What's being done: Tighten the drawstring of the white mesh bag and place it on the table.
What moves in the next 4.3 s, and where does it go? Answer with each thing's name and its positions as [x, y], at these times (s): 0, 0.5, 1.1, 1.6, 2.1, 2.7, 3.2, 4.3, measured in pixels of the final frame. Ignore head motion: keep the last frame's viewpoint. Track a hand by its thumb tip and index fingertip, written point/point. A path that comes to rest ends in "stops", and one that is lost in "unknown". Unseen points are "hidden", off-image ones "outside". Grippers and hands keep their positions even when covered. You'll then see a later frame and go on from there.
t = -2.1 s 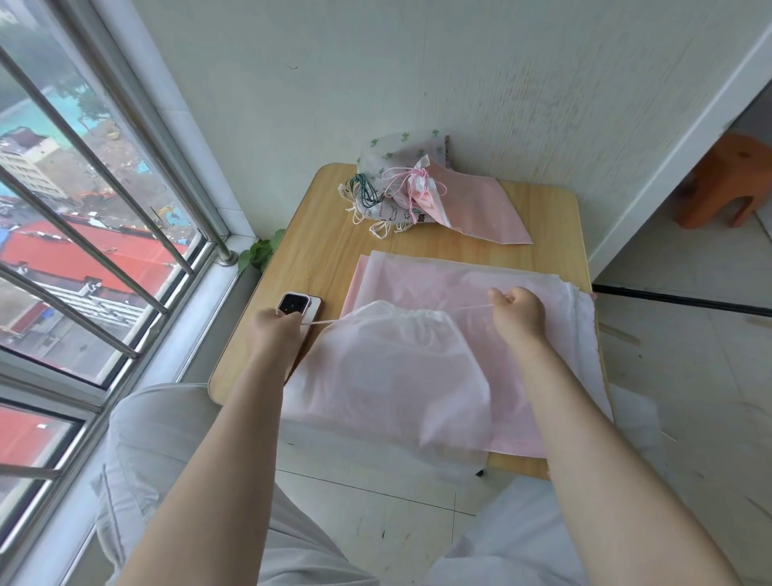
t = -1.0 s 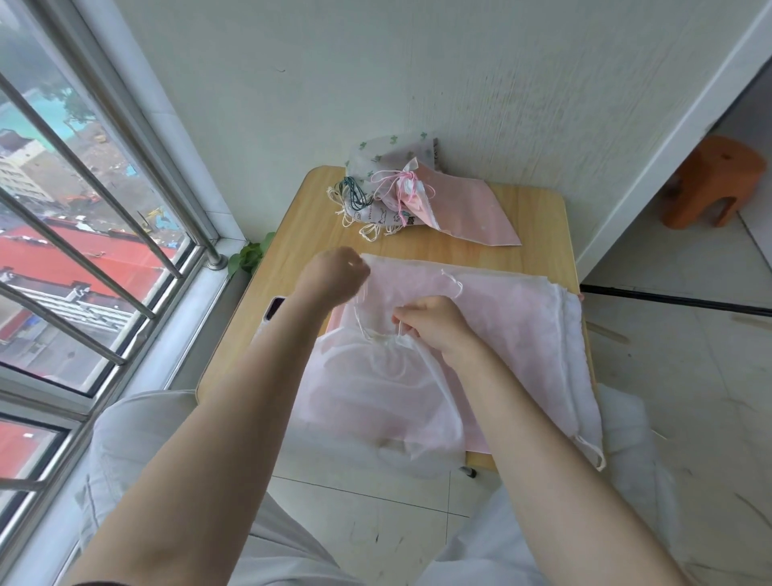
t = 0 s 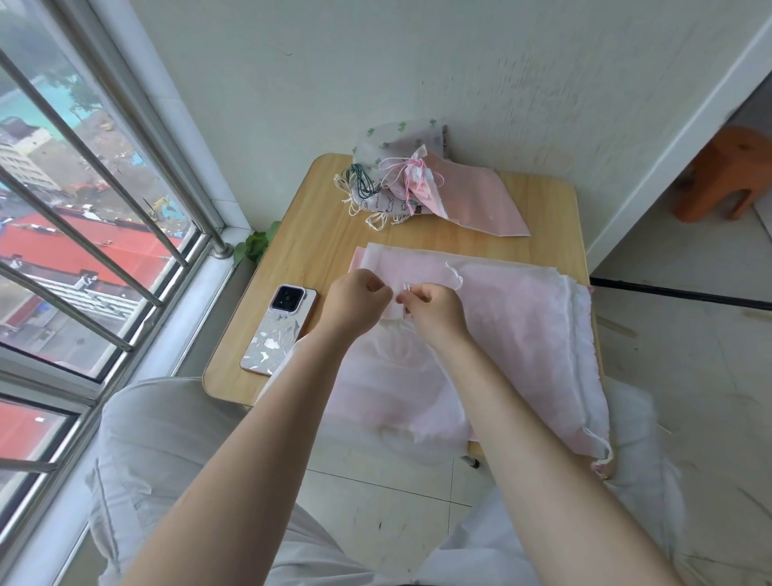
left hand: [385, 289]/[381, 296] [382, 313]/[364, 323] [386, 297]/[392, 314] [400, 300]/[408, 315] [384, 285]/[396, 301] [390, 303]/[393, 295] [384, 299]/[390, 292] [375, 284]/[379, 293]
right hand: [404, 293]/[397, 303] [403, 296]/[396, 304] [421, 283]/[415, 290] [403, 265]/[396, 276] [408, 281]/[417, 303] [387, 315]/[395, 323] [401, 295]/[397, 301] [407, 277]/[404, 255]

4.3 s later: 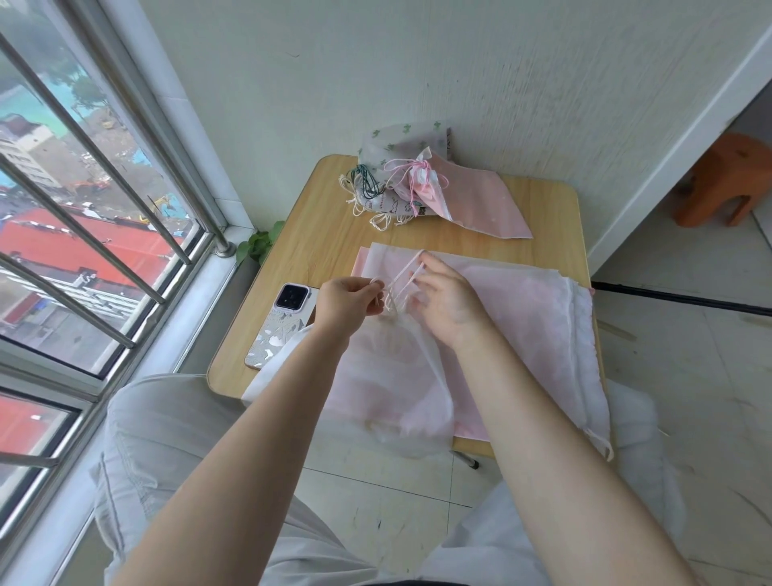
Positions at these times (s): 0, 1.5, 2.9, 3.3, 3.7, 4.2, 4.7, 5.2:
left hand: [379, 284]/[383, 292] [360, 289]/[373, 254] [400, 286]/[385, 305] [386, 292]/[375, 310] [400, 289]/[392, 306] [396, 287]/[407, 304] [387, 289]/[391, 303] [398, 291]/[387, 290]
right hand: [411, 276]/[408, 255] [417, 311]/[424, 311] [419, 295]/[419, 304] [432, 297]/[432, 303] [407, 305]/[421, 318] [406, 247]/[396, 225] [414, 293]/[415, 292] [403, 308]/[410, 295]

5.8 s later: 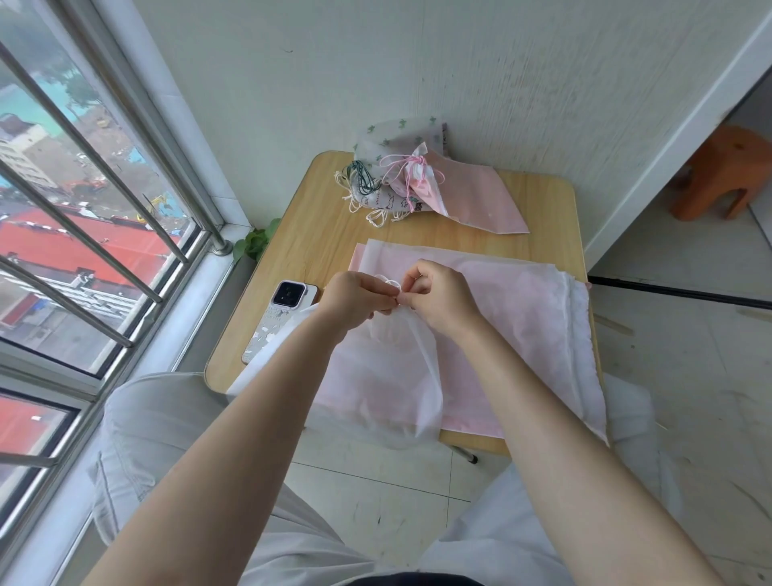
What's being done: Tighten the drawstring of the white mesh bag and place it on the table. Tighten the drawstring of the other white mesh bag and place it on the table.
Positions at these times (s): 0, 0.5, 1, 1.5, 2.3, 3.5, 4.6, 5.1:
white mesh drawstring bag: [372, 375] [373, 373] [375, 374] [367, 376] [370, 378] [407, 247] [397, 164] [411, 178]
left hand: [394, 302]/[398, 294] [392, 300]/[390, 295] [389, 298]/[386, 292] [406, 304]/[398, 301] [388, 287]/[372, 307] [388, 171]/[382, 186] [357, 221]/[360, 220] [409, 219]/[401, 233]
right hand: [401, 299]/[407, 293] [400, 298]/[403, 292] [405, 289]/[400, 294] [407, 300]/[402, 305] [415, 290]/[433, 297] [451, 142]/[454, 133] [444, 201]/[447, 213] [443, 252]/[467, 233]

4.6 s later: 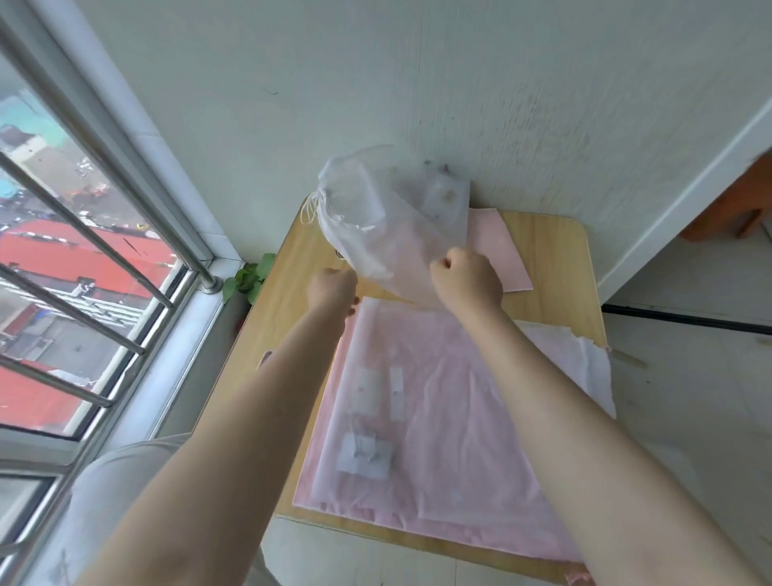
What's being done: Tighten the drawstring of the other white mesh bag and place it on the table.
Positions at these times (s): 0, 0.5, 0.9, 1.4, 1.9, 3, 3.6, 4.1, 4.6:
white mesh drawstring bag: [392, 226] [408, 237] [411, 214] [404, 212] [408, 231] stops
white mesh drawstring bag with labels: [452, 411] [452, 411] [452, 411] [452, 411] [452, 411] [446, 432] [400, 478] [394, 486] [398, 478]
left hand: [349, 284]/[352, 283] [407, 286]/[398, 297] [398, 271]/[388, 221] [392, 254]/[386, 216] [395, 266]/[394, 249] [396, 398]/[393, 399] [333, 311]/[337, 315] [258, 265]/[311, 276] [330, 338]/[327, 376]
right hand: [445, 262]/[449, 277] [446, 315]/[472, 293] [396, 268]/[421, 234] [410, 265]/[431, 217] [471, 310]/[470, 300] [449, 270]/[429, 255] [344, 328]/[354, 304] [356, 329]/[359, 342] [369, 336]/[391, 333]

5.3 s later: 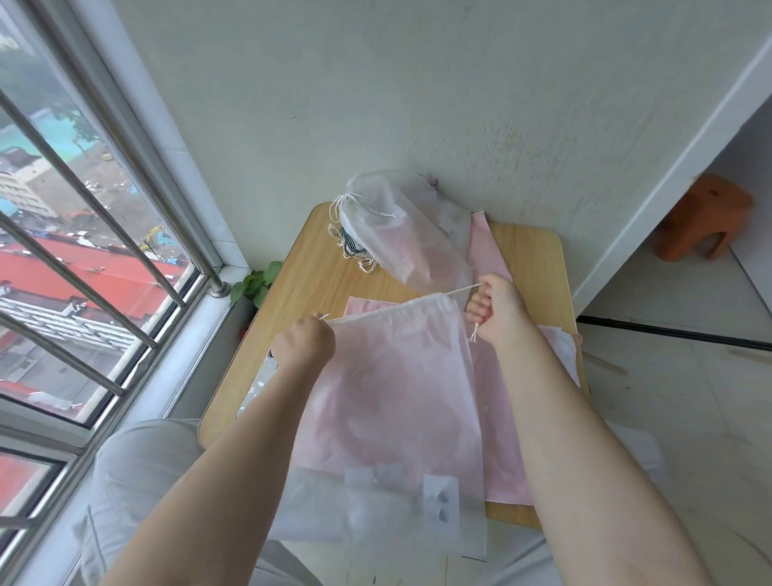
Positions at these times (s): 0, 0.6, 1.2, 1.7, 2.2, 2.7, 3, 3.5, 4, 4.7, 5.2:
left hand: [309, 326]/[314, 330] [282, 313]/[288, 329] [297, 317]/[300, 318] [290, 347]/[287, 334] [311, 277]/[325, 299] [356, 288]/[342, 332] [373, 321]/[374, 334] [365, 315]/[365, 321] [387, 323]/[391, 333] [381, 311]/[385, 322] [380, 322]/[385, 316]
right hand: [479, 282]/[490, 293] [464, 287]/[473, 291] [414, 312]/[441, 324] [467, 308]/[478, 320] [435, 272]/[440, 279] [396, 304]/[425, 305] [399, 319]/[405, 329] [394, 320]/[411, 335] [409, 288]/[401, 296] [393, 313]/[398, 325] [379, 378]/[383, 385]

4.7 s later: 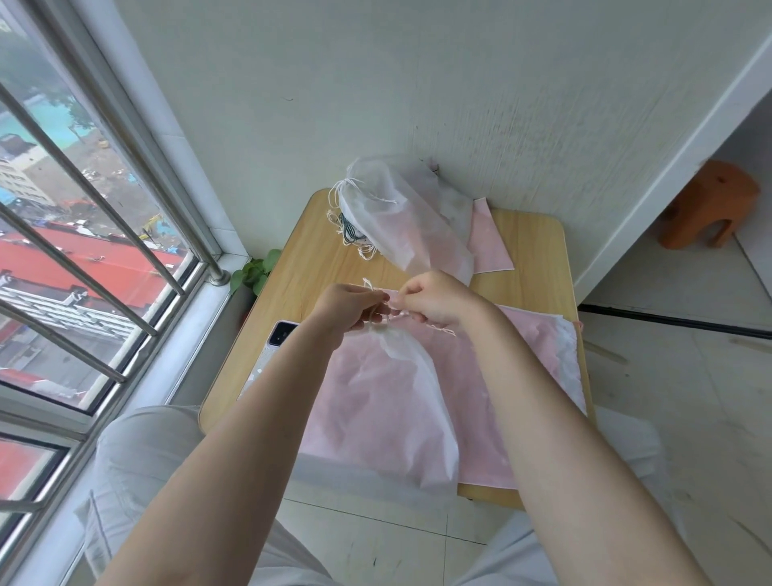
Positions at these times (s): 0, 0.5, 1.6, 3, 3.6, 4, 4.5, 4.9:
left hand: [381, 298]/[385, 309] [380, 310]/[385, 303] [375, 304]/[370, 297] [348, 337]/[349, 342] [366, 347]/[377, 344] [372, 332]/[359, 348] [390, 339]/[391, 355] [383, 348]/[394, 362]
right hand: [393, 300]/[398, 312] [379, 364]/[383, 372] [387, 310]/[373, 302] [406, 336]/[417, 348] [390, 353]/[412, 358] [388, 348]/[411, 353] [403, 347]/[400, 327] [393, 314]/[395, 276]

